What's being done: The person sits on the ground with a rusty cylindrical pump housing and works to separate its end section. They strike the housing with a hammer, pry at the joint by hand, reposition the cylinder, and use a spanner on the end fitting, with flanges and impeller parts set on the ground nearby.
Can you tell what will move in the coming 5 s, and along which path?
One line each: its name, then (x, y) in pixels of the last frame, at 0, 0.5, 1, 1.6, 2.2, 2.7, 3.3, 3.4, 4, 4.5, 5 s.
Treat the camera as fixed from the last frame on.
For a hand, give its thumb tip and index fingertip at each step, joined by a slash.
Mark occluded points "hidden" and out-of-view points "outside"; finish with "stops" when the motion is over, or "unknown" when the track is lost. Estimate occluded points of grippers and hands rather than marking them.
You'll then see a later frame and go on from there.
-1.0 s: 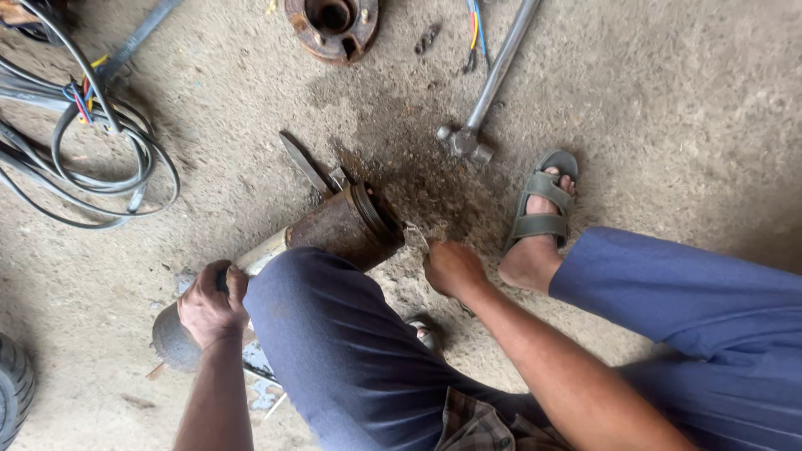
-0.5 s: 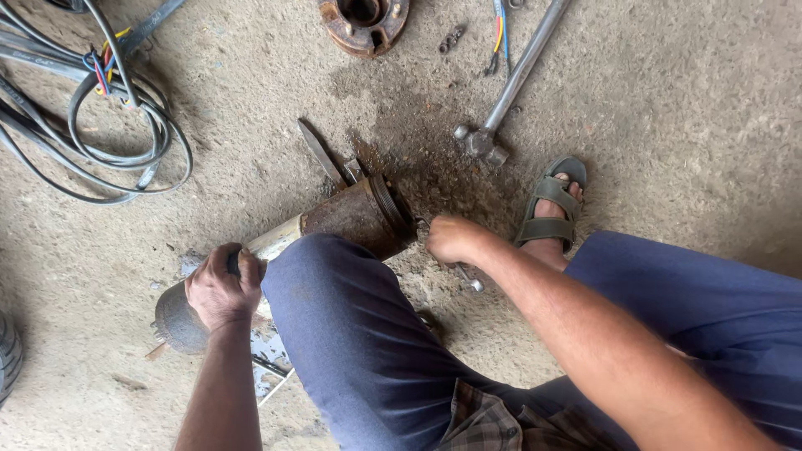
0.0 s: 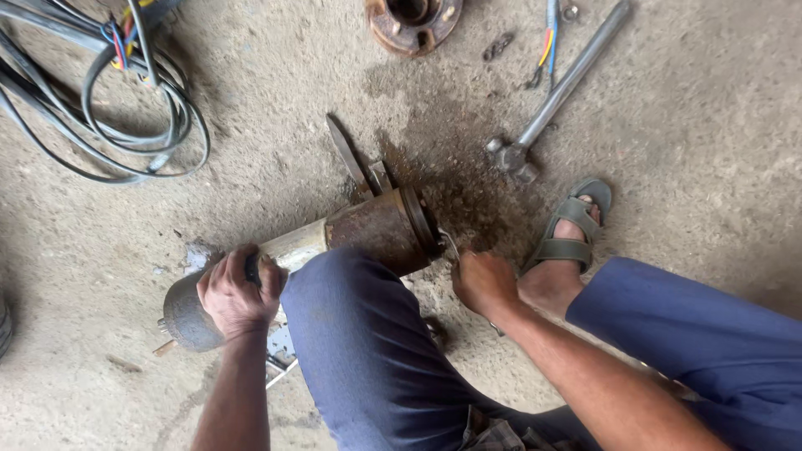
steel ring spanner: (470, 278) (461, 258) (493, 244) (472, 267) (452, 255) (469, 238) (472, 263) (473, 267) (470, 282) (458, 256) (471, 279)
right hand: (466, 267)/(469, 269) (449, 248)/(456, 231) (475, 235)/(482, 241) (458, 252)/(462, 263) (443, 243)/(450, 225) (458, 229)/(463, 225) (457, 245)/(462, 256) (461, 252)/(465, 262) (460, 257)/(460, 264) (454, 243)/(464, 226) (454, 261)/(458, 264)

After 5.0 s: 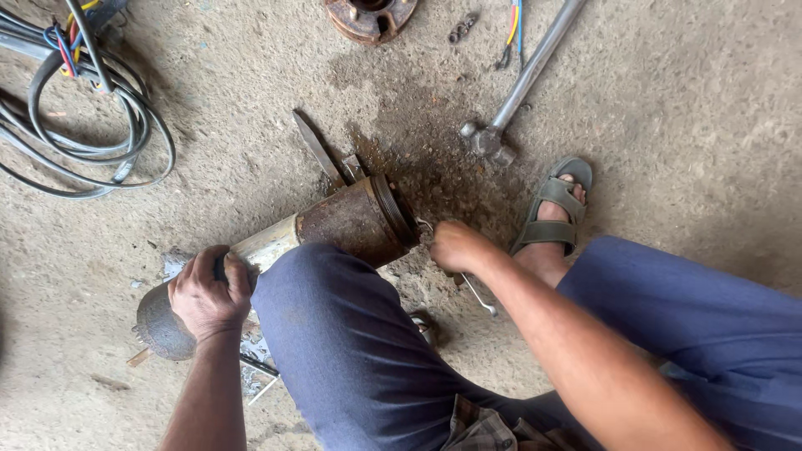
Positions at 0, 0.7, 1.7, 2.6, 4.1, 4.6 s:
steel ring spanner: (457, 268) (448, 236) (447, 260) (460, 259) (443, 252) (467, 253)
right hand: (440, 251)/(444, 255) (446, 237)/(453, 234) (442, 249)/(445, 246) (447, 245)/(452, 242) (434, 242)/(446, 223) (447, 241)/(455, 249)

